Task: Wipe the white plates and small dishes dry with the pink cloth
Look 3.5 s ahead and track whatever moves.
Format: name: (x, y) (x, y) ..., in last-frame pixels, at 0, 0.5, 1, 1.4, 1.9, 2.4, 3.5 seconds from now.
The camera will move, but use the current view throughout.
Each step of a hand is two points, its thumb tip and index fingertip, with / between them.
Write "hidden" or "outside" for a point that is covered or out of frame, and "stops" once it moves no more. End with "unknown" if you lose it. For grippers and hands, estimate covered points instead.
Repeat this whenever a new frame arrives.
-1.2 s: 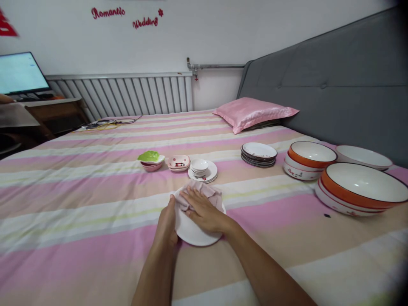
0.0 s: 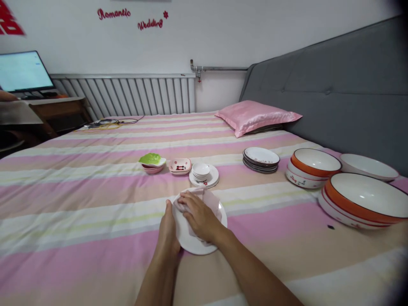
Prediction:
large white plate: (200, 223) (183, 196) (187, 201) (170, 196) (183, 200) (187, 203) (197, 216)
pale pink cloth: (203, 204) (186, 197) (195, 188) (189, 194) (187, 203) (180, 206) (194, 182)
left hand: (173, 200)/(185, 202) (155, 199)/(170, 193) (160, 198)/(172, 191) (141, 198)/(157, 189) (155, 201)/(166, 197) (161, 201)/(172, 194) (173, 200)/(184, 198)
right hand: (187, 212)/(178, 202) (173, 217)/(166, 198) (178, 199)/(171, 184) (173, 209)/(168, 190) (169, 218)/(155, 205) (171, 214)/(168, 206) (189, 188)/(186, 175)

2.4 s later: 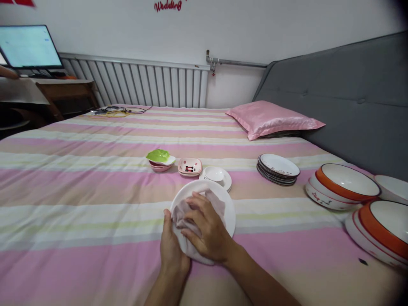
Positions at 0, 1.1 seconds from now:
large white plate: (203, 217) (215, 235)
pale pink cloth: (196, 221) (213, 194)
left hand: (172, 211)/(185, 203) (187, 212)/(198, 209)
right hand: (186, 230)/(182, 219) (207, 200)/(204, 184)

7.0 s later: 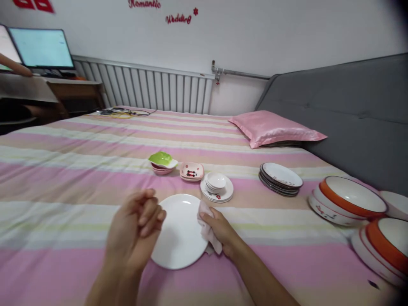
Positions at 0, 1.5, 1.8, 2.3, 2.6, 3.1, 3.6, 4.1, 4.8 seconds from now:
large white plate: (178, 230) (178, 231) (178, 232) (177, 224) (187, 206) (184, 200) (191, 212) (181, 245) (191, 213)
pale pink cloth: (209, 228) (208, 229) (208, 228) (209, 222) (217, 215) (210, 216) (215, 219) (213, 232) (219, 224)
right hand: (199, 212)/(198, 209) (199, 213)/(197, 211) (198, 213)/(197, 211) (205, 206)/(202, 199) (216, 198)/(215, 188) (214, 198)/(216, 186) (219, 198)/(217, 193) (207, 211)/(203, 204) (221, 196)/(218, 192)

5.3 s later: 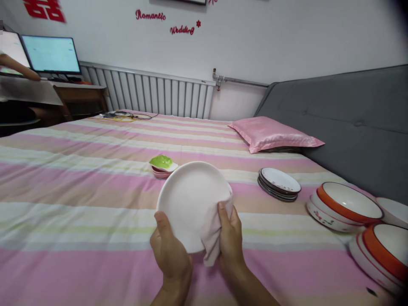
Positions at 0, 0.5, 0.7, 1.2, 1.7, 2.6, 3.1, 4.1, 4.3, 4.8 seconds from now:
large white plate: (194, 207) (210, 198) (204, 208) (187, 243) (192, 229) (183, 202) (200, 219) (208, 224) (209, 226) (195, 212)
pale pink cloth: (214, 230) (232, 216) (232, 217) (217, 233) (223, 224) (211, 226) (227, 210) (207, 198) (202, 202) (184, 226)
right hand: (222, 204)/(222, 194) (235, 194)/(234, 186) (232, 193)/(228, 186) (211, 216)/(205, 209) (219, 205)/(217, 202) (214, 205)/(215, 193) (237, 197)/(240, 184) (203, 214)/(202, 191) (199, 220)/(195, 196) (186, 242)/(174, 232)

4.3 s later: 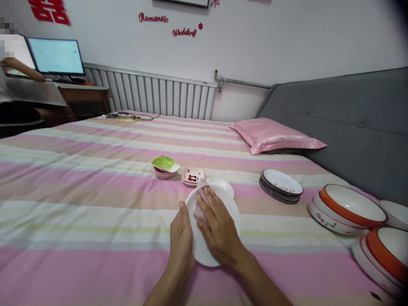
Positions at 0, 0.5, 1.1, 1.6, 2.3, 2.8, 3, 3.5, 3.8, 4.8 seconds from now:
large white plate: (212, 226) (198, 212) (186, 204) (211, 220) (214, 225) (190, 206) (180, 203) (190, 206) (202, 219) (206, 241)
pale pink cloth: (205, 202) (188, 226) (206, 197) (222, 196) (194, 211) (182, 224) (195, 211) (221, 196) (230, 201) (231, 224)
left hand: (185, 202)/(197, 202) (167, 201)/(185, 205) (153, 199)/(167, 198) (183, 203)/(193, 204) (179, 205)/(193, 203) (156, 200)/(174, 202) (144, 199)/(162, 197) (157, 195)/(170, 195) (172, 194)/(184, 199) (209, 218)/(208, 219)
right hand: (201, 220)/(198, 197) (189, 242)/(177, 232) (207, 215)/(199, 199) (215, 207)/(213, 186) (193, 234)/(181, 211) (187, 243)/(173, 233) (193, 231)/(182, 219) (215, 207)/(219, 184) (226, 201)/(227, 180) (221, 209)/(214, 204)

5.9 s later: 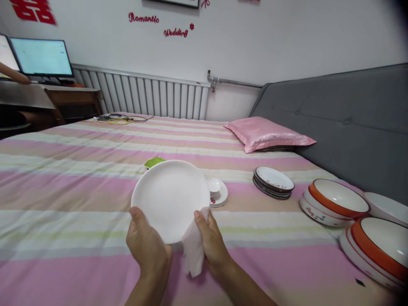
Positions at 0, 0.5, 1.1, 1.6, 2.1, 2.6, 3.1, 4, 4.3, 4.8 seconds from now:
large white plate: (171, 202) (205, 203) (196, 225) (181, 221) (163, 220) (201, 208) (195, 221) (178, 214) (177, 212) (156, 202)
pale pink cloth: (195, 242) (233, 211) (213, 217) (211, 226) (199, 246) (226, 213) (209, 214) (206, 231) (206, 231) (201, 247)
left hand: (135, 209)/(145, 200) (184, 200)/(186, 199) (191, 218)/(195, 211) (166, 208)/(166, 209) (133, 216)/(127, 226) (171, 214)/(169, 221) (185, 214)/(191, 209) (158, 200)/(156, 205) (163, 205)/(159, 219) (133, 194)/(139, 196)
right hand: (198, 210)/(194, 199) (232, 191)/(230, 188) (207, 224)/(203, 208) (205, 212)/(197, 203) (191, 222)/(186, 217) (223, 201)/(218, 193) (209, 218)/(198, 209) (200, 211)/(196, 204) (200, 210)/(196, 203) (211, 209)/(195, 211)

